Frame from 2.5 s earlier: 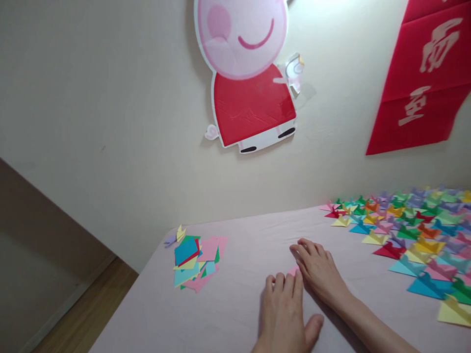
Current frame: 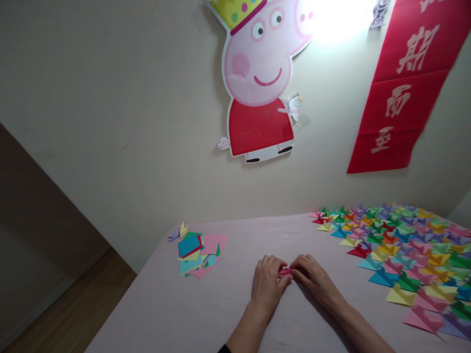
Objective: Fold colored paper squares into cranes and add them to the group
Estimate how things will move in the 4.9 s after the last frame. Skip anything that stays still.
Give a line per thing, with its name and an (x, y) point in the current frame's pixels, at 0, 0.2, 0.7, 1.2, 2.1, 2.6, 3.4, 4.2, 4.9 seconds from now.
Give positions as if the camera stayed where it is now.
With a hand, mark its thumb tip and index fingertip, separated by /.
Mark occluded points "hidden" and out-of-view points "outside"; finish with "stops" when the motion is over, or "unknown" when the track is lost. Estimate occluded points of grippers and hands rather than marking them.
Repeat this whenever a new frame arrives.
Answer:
pink origami paper crane: (285, 272) (288, 276) (290, 276) (288, 261) (285, 264) (286, 266) (285, 268) (284, 264) (285, 264)
left hand: (289, 273)/(288, 270) (287, 272)/(287, 276) (285, 269)/(287, 277) (279, 261)/(282, 266) (288, 266)/(287, 273) (289, 265)/(288, 272) (288, 264)/(286, 274) (286, 260)/(285, 269) (283, 262)/(284, 265)
right hand: (291, 268)/(293, 275) (291, 269)/(294, 278) (294, 266)/(297, 275) (285, 263)/(286, 270) (289, 262)/(290, 267) (289, 261)/(289, 266) (290, 262)/(291, 269) (285, 263)/(287, 270) (285, 265)/(288, 272)

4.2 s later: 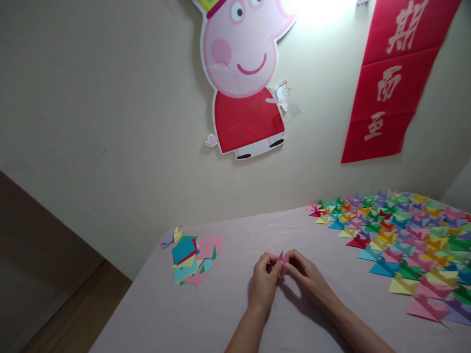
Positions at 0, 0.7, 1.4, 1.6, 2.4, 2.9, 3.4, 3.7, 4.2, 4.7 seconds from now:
pink origami paper crane: (282, 263) (284, 263) (284, 265) (286, 266) (281, 261) (285, 263) (291, 268) (292, 265) (287, 259) (291, 266)
left hand: (284, 259)/(284, 268) (281, 261)/(282, 264) (281, 259)/(280, 264) (283, 259)/(282, 264) (279, 261)/(280, 267) (287, 262)/(285, 274) (292, 266)/(291, 277) (291, 265)/(291, 275) (289, 263)/(288, 274) (290, 265)/(291, 275)
right hand: (284, 262)/(286, 269) (283, 264)/(287, 271) (285, 262)/(289, 273) (285, 261)/(291, 272) (285, 261)/(287, 269) (286, 260)/(285, 262) (289, 260)/(296, 268) (292, 256)/(292, 261) stops

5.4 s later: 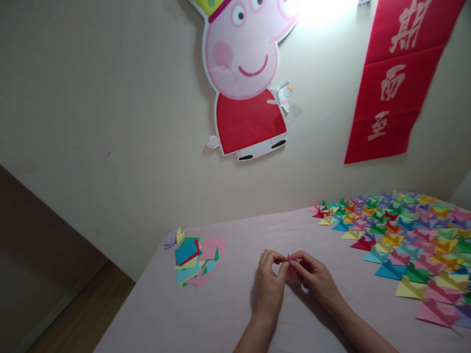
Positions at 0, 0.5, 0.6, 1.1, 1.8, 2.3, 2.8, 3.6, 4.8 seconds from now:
right hand: (290, 260)/(290, 265) (292, 264)/(289, 269) (293, 264)/(288, 267) (291, 264)/(288, 266) (290, 265)/(291, 269) (291, 263)/(291, 269) (292, 261)/(293, 267) (293, 258)/(290, 249) (290, 263)/(298, 263)

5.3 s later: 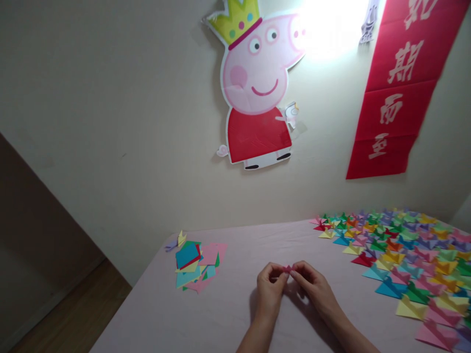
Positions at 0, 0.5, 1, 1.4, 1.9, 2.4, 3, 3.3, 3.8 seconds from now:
pink origami paper crane: (288, 270) (289, 270) (291, 277) (290, 278) (289, 277) (294, 277) (291, 274) stops
left hand: (288, 272)/(286, 274) (289, 274)/(279, 275) (290, 281)/(286, 271) (294, 285)/(291, 293) (297, 283)/(291, 291) (297, 282)/(293, 290) (290, 280)/(293, 280) stops
right hand: (290, 270)/(291, 275) (291, 271)/(295, 270) (291, 273)/(295, 281) (292, 271)/(292, 280) (293, 272)/(301, 286) (293, 272)/(299, 286) (297, 272)/(297, 276) (294, 275)/(297, 272) (289, 277)/(289, 281)

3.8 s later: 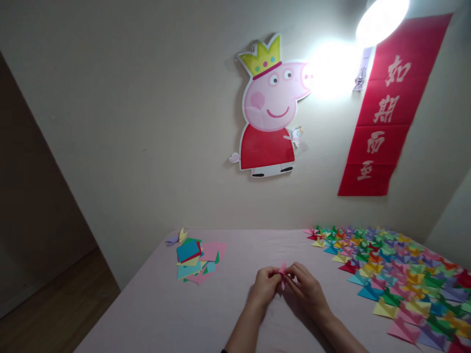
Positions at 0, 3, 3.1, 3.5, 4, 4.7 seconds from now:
pink origami paper crane: (283, 274) (323, 249) stops
right hand: (284, 273)/(283, 278) (281, 273)/(277, 269) (291, 287)/(290, 278) (294, 288)/(294, 279) stops

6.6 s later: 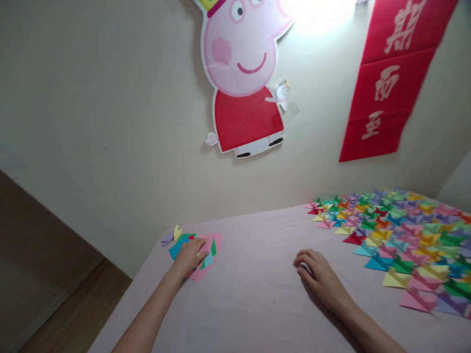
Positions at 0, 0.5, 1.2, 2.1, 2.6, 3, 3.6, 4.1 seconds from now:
left hand: (210, 252)/(212, 242) (209, 245)/(213, 238) (208, 272)/(205, 252) (220, 254)/(218, 248) stops

